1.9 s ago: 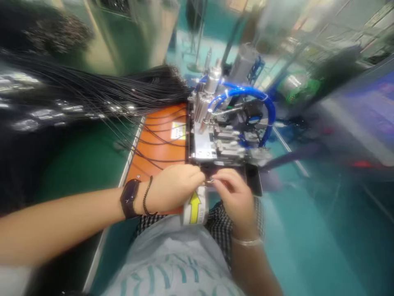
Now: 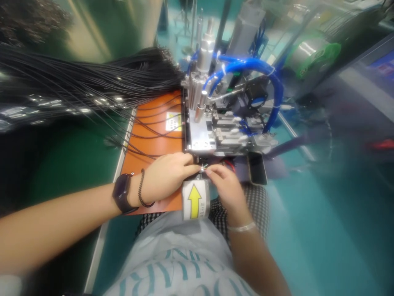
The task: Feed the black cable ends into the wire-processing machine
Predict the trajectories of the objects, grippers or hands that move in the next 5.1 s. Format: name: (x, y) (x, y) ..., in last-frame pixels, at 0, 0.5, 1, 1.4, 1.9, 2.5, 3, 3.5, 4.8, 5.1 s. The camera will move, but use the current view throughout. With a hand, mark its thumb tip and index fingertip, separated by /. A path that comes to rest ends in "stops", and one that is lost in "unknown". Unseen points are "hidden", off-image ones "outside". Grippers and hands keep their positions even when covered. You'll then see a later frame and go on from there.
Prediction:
single black cable: (128, 149) (133, 150) (135, 150) stops

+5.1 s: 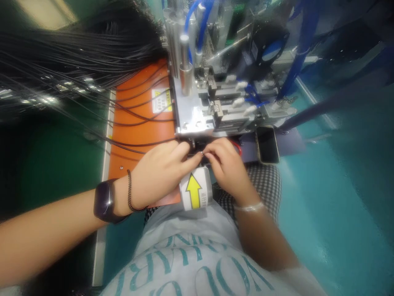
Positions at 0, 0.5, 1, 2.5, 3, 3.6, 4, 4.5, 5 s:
left hand: (184, 162)/(199, 155) (184, 167)/(199, 156) (186, 163)/(191, 159) (183, 166)/(198, 154) (185, 165)/(198, 155) (186, 165)/(200, 155) (186, 161)/(187, 161) (184, 163)/(187, 164) (163, 173)/(172, 165)

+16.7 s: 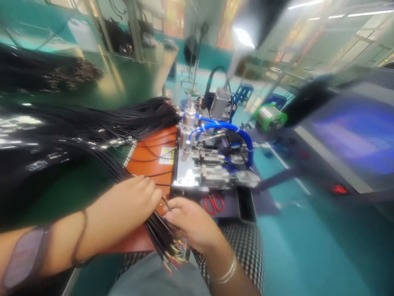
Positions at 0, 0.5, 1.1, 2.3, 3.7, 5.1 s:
bundle of black cables: (105, 160) (107, 167) (116, 171) (122, 172) (126, 170) (111, 169)
right hand: (162, 213)/(162, 211) (192, 207)/(192, 200) (190, 207)/(189, 206) (192, 204)/(191, 208) (193, 201)/(191, 201) (185, 221)/(182, 217)

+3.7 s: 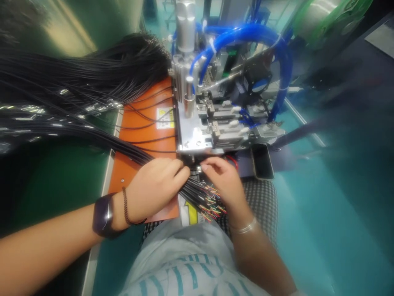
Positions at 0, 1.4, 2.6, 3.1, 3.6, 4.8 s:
bundle of black cables: (108, 141) (84, 141) (94, 143) (96, 142) (104, 141) (115, 143)
left hand: (178, 177)/(186, 173) (171, 179)/(176, 177) (180, 179)/(180, 182) (184, 184)/(184, 184) (182, 178)/(194, 171) (182, 176)/(198, 171)
right hand: (203, 167)/(201, 167) (198, 189)/(194, 186) (197, 182)/(194, 181) (196, 178)/(193, 182) (203, 174)/(202, 177) (203, 167)/(203, 169)

